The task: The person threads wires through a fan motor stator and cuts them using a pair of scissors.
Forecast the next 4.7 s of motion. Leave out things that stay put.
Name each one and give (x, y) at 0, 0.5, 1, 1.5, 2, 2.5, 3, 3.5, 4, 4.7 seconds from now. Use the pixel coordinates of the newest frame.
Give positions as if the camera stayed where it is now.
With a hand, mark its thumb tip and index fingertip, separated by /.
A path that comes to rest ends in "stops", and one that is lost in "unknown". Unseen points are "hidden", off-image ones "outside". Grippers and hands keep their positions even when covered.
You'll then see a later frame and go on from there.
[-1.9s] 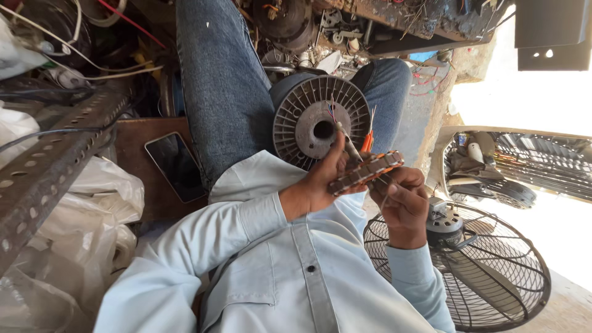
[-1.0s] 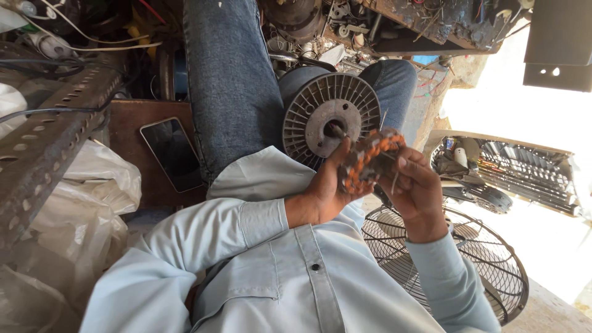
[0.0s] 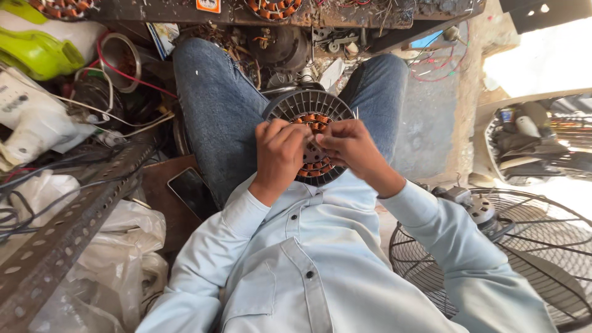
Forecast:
thin white thread: (313, 139) (318, 130) (313, 126) (319, 130) (321, 131) (320, 132) (320, 132) (311, 129) (311, 129) (317, 133)
left hand: (305, 135)/(307, 134) (312, 130)/(307, 129) (312, 135)/(311, 127) (313, 134)/(310, 132) (310, 130)/(307, 125) (309, 126)/(305, 125) (307, 122)/(304, 122) (307, 130)/(307, 123) (309, 132)/(310, 126) (314, 145)/(309, 135)
right hand: (318, 137)/(330, 149) (325, 148)/(326, 141) (317, 131)/(323, 118) (327, 131)/(329, 121) (332, 138)/(332, 129) (333, 142)/(334, 143) (334, 142)/(335, 139) (318, 130)/(318, 125) (321, 133)/(318, 127) (325, 139)/(322, 136)

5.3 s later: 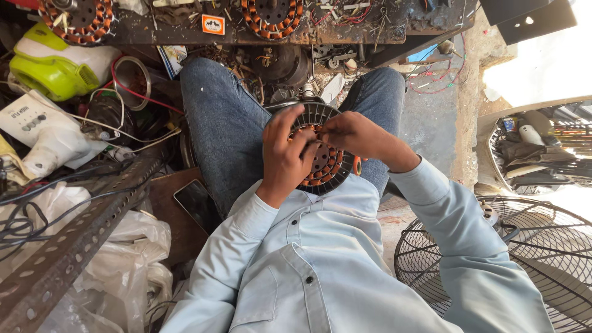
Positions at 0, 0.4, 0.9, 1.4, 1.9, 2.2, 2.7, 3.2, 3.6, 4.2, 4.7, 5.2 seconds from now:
left hand: (317, 141)/(312, 134) (315, 143)/(315, 138) (316, 145)/(317, 139) (313, 140)/(309, 136) (319, 142)/(311, 140) (313, 140)/(308, 138) (298, 144)/(297, 140) (303, 143)/(300, 143) (310, 152)/(308, 149) (297, 146)/(304, 145) (306, 140)/(303, 138) (307, 139)/(298, 115)
right hand: (325, 141)/(326, 140) (324, 139)/(323, 140) (323, 138)/(324, 140) (320, 138)/(326, 141) (321, 138)/(324, 140) (318, 136)/(326, 139) (340, 131)/(342, 130) (340, 133)/(344, 132) (324, 145)/(322, 137) (336, 157)/(318, 139) (333, 160)/(316, 143) (333, 163)/(312, 141)

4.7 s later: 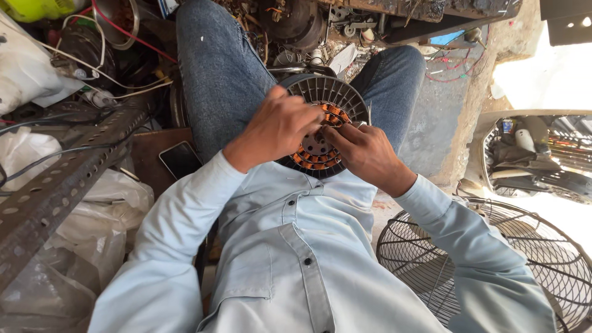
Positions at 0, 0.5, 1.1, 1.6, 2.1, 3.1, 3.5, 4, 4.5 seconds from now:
copper-wound fan stator with shaft: (320, 139) (320, 138) (327, 138) (329, 128) (329, 131) (325, 134) stops
thin white thread: (323, 128) (319, 125) hidden hidden (346, 116) hidden hidden (336, 118) (324, 124)
left hand: (319, 125)/(315, 122) (318, 124)/(315, 96) (316, 122)/(316, 87) (325, 119)/(321, 87) (326, 121)/(324, 89) (325, 123)/(323, 94) (325, 125)/(325, 96) (336, 119)/(332, 115) (298, 140)/(306, 139)
right hand: (340, 149)/(326, 128) (340, 153)/(324, 126) (333, 119)/(348, 99) (378, 93)/(384, 107) (352, 117)/(350, 106) (340, 114)/(338, 107) (340, 119)/(338, 121) (340, 116)/(339, 120) (346, 110)/(350, 108)

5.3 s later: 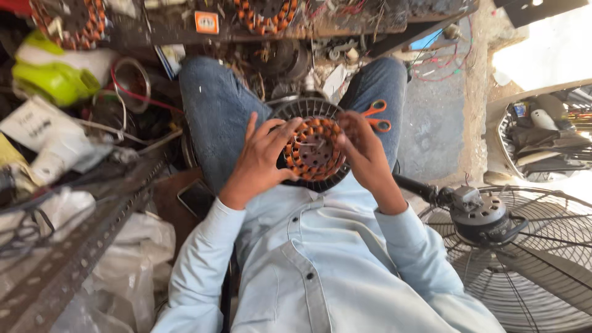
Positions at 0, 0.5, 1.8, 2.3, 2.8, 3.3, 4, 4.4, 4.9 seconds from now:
orange-handled scissors: (372, 117) (364, 117) (355, 174) (352, 175) (333, 172) stops
left hand: (297, 179)/(298, 117) (319, 149)/(315, 142) (310, 152)/(326, 144) (309, 143)/(310, 140) (314, 143)/(307, 145) (314, 147)/(308, 149) (311, 151)/(307, 151) stops
right hand: (339, 136)/(338, 117) (370, 121)/(365, 108) (355, 197)/(348, 183) (352, 193)/(345, 183) (334, 192)/(327, 184) (329, 189)/(327, 185) stops

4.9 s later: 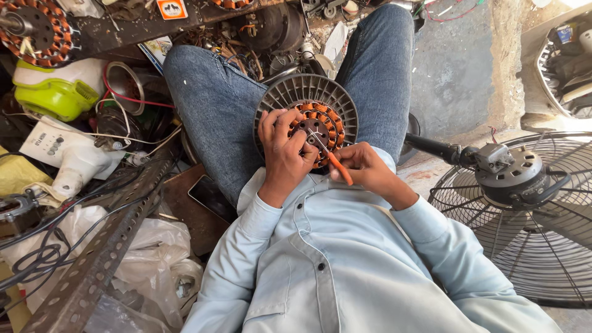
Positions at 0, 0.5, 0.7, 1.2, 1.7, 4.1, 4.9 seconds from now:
left hand: (307, 143)/(301, 145) (307, 142)/(302, 143) (308, 144)/(303, 145) (306, 145)/(303, 145) (306, 145)/(303, 146) (321, 115)/(320, 111) (321, 177)/(310, 108)
right hand: (331, 177)/(329, 174) (329, 180)/(329, 176) (331, 179)/(327, 173) (330, 177)/(326, 171) (329, 181)/(329, 175) outside (318, 136)/(326, 102)

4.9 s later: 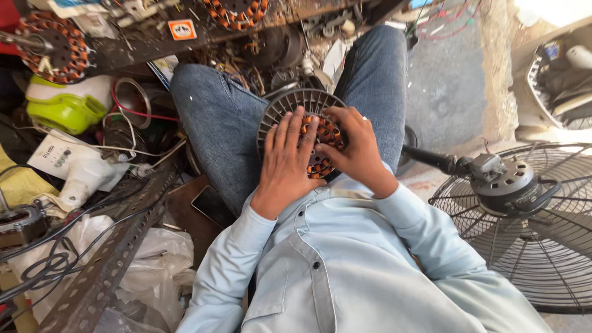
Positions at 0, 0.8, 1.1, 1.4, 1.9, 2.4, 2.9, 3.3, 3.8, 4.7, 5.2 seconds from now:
copper-wound fan stator with shaft: (313, 146) (318, 136) (320, 129) (319, 133) (311, 144) (313, 147) (324, 37) (271, 11) (256, 4) stops
copper-wound fan stator with shaft: (236, 9) (236, 9) (236, 9) (236, 9) (236, 9) (236, 9) (226, 37) (238, 111) (308, 127) (309, 151) (309, 138)
small white insulation sleeve: hidden hidden hidden hidden hidden hidden hidden hidden hidden outside (376, 110)
left hand: (324, 184)/(315, 117) (309, 187)/(276, 150) (302, 169)/(297, 158) (307, 168)/(304, 161) (330, 170)/(327, 159) (238, 10)/outside (204, 15)/(205, 15) (248, 105)/(236, 93) (330, 141)/(322, 128) (299, 173)/(292, 164) (297, 166)/(295, 158)
right hand: (322, 144)/(329, 112) (317, 154)/(319, 144) (324, 161)/(314, 153) (330, 158)/(330, 151) (335, 148)/(337, 136) (313, 137)/(321, 126) (303, 1)/outside outside outside outside (382, 112)/(384, 108)

